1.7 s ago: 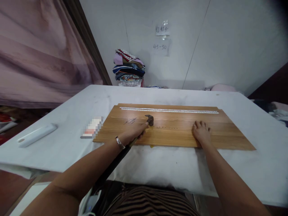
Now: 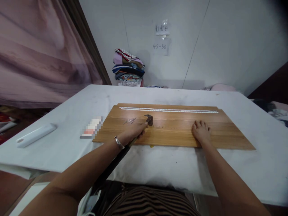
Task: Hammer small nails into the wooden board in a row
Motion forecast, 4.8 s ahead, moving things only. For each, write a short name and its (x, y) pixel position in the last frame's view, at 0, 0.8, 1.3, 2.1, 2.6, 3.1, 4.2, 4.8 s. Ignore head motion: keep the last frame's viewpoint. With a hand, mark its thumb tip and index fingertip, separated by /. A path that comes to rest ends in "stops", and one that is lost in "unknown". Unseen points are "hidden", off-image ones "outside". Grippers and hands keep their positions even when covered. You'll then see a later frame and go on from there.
claw hammer with yellow and black handle: (127, 148) (127, 148) (126, 149) (128, 147) (155, 131) (168, 148) (165, 154) (165, 153)
left hand: (148, 122)/(147, 128) (148, 122)/(147, 128) (148, 123)/(147, 129) (148, 119)/(148, 124) (151, 103)/(151, 108) (163, 119)/(162, 125) (145, 129)/(147, 129) (145, 129)/(146, 131)
right hand: (195, 124)/(195, 122) (195, 125)/(195, 122) (195, 124)/(195, 122) (195, 125)/(194, 123) (183, 119)/(182, 116) (156, 128)/(157, 120) (149, 134)/(155, 134) (149, 134)/(155, 133)

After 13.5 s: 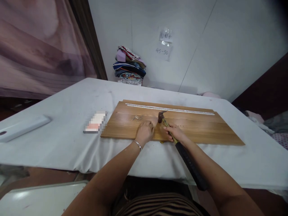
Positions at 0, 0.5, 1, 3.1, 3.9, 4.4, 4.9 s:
claw hammer with yellow and black handle: (178, 145) (178, 145) (178, 144) (178, 145) (162, 141) (152, 138) (131, 145)
left hand: (153, 127)/(153, 129) (152, 127)/(152, 129) (153, 127)/(153, 129) (153, 127)/(153, 129) (153, 127)/(154, 130) (160, 109)/(158, 118) (150, 114)/(149, 123)

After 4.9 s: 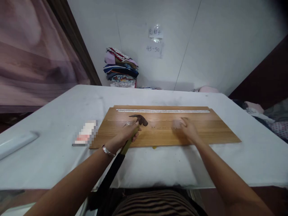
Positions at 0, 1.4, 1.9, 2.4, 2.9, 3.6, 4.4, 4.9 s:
claw hammer with yellow and black handle: (121, 156) (128, 152) stops
left hand: (140, 120)/(140, 130) (149, 122)/(148, 129) (149, 120)/(149, 128) (150, 122)/(149, 130) stops

